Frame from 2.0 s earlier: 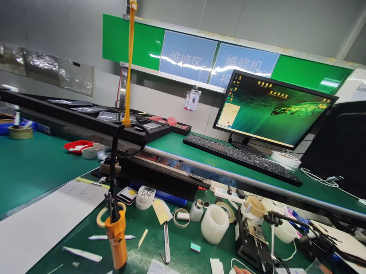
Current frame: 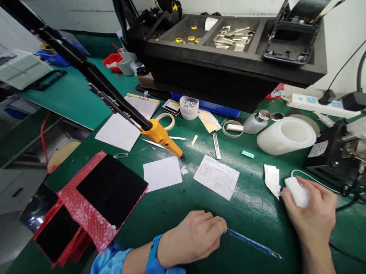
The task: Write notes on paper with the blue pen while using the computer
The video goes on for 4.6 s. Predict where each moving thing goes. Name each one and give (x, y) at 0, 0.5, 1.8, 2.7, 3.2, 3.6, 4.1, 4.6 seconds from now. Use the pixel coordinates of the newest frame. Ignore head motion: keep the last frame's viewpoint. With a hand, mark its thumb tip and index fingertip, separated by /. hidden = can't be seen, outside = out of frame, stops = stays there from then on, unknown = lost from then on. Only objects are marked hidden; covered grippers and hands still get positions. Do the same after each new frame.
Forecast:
blue ballpoint pen: (252, 243) (254, 252) (240, 251) (237, 252) (248, 249) (230, 212) (230, 217) (230, 217)
left hand: (219, 227)/(224, 230) (222, 232)/(222, 235) (226, 229)/(221, 234) (223, 221)/(222, 224) (218, 218)/(220, 222) (218, 216)/(224, 216) (221, 211)/(217, 192) (219, 208)/(215, 190)
right hand: (286, 186)/(295, 178) (286, 187)/(294, 178) (283, 186)/(294, 179) (280, 186)/(294, 177) (282, 185)/(292, 178) (282, 187)/(293, 177) (278, 186)/(292, 176) (278, 186)/(293, 173)

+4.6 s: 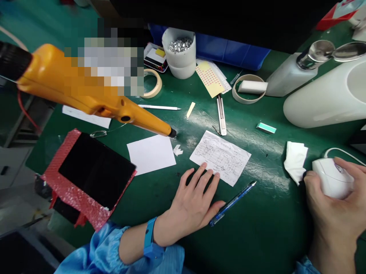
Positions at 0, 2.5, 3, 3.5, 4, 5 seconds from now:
blue ballpoint pen: (233, 202) (233, 202) (233, 202) (235, 218) (173, 201) (176, 189)
white computer mouse: (333, 178) hidden (357, 197) (347, 205) stops
small blank white paper: (152, 154) (152, 154) (152, 154) (152, 169) (137, 209) (122, 206)

